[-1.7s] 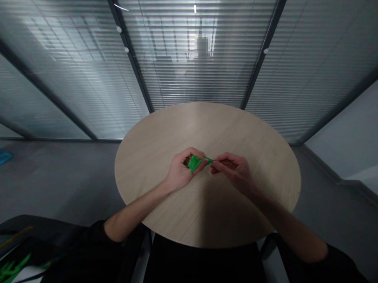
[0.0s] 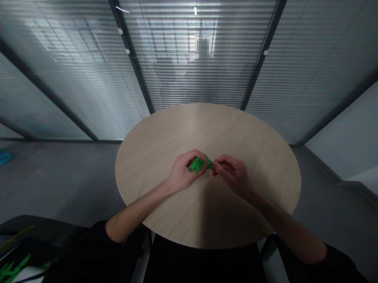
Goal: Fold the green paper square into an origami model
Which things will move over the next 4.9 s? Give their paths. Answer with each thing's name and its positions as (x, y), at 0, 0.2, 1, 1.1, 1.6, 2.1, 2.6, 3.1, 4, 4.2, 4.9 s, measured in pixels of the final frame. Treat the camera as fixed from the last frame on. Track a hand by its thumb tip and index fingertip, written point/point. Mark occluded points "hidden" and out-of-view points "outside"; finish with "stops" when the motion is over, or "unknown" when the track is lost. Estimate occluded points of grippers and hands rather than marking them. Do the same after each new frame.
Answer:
green folded origami paper: (199, 164) (200, 164) (201, 164) (201, 164) (202, 164) (204, 166) (203, 165) (206, 164) stops

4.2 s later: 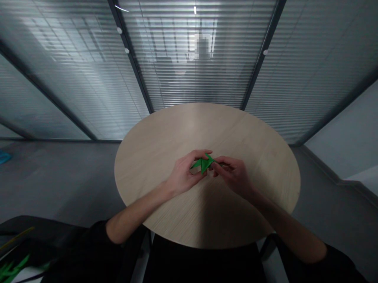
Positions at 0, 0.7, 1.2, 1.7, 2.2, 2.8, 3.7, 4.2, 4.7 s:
green folded origami paper: (205, 164) (207, 164) (210, 164) (210, 164) (210, 158) stops
left hand: (206, 170)/(208, 160) (205, 171)/(209, 161) (206, 169)/(211, 161) (206, 171)/(212, 161) (205, 163)/(208, 159) (208, 162)/(208, 162) (210, 169)/(208, 164) (208, 165)/(212, 163) (208, 166)/(211, 164)
right hand: (210, 164)/(209, 168) (211, 164)/(209, 167) (212, 164)/(211, 167) (211, 165)/(210, 168) (212, 162)/(208, 165) (213, 162)/(211, 157) (213, 162)/(214, 158) (212, 165)/(213, 155) (212, 165)/(216, 160)

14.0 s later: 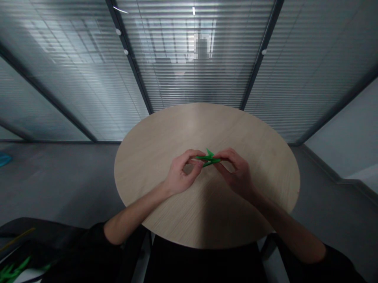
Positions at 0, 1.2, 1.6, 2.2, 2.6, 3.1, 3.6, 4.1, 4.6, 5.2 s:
green folded origami paper: (210, 159) (210, 162) (210, 166) (211, 164) (210, 164) (208, 161) (205, 158) (209, 161) (210, 165) (212, 166)
left hand: (202, 163)/(205, 157) (205, 162)/(206, 159) (206, 164)/(207, 161) (208, 165)/(209, 163) (206, 166)/(207, 165) (205, 161)/(202, 158) (205, 162)/(204, 152) (207, 165)/(207, 149) (207, 161)/(208, 162) (208, 164)/(208, 164)

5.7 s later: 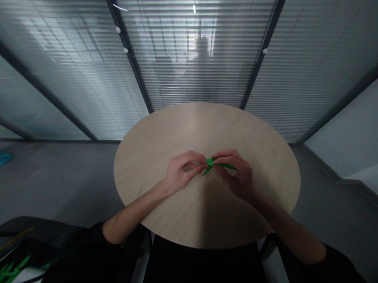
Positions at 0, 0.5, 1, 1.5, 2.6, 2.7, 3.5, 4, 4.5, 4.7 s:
green folded origami paper: (211, 164) (212, 163) (215, 164) (219, 164) (220, 165) (220, 165) (224, 166) stops

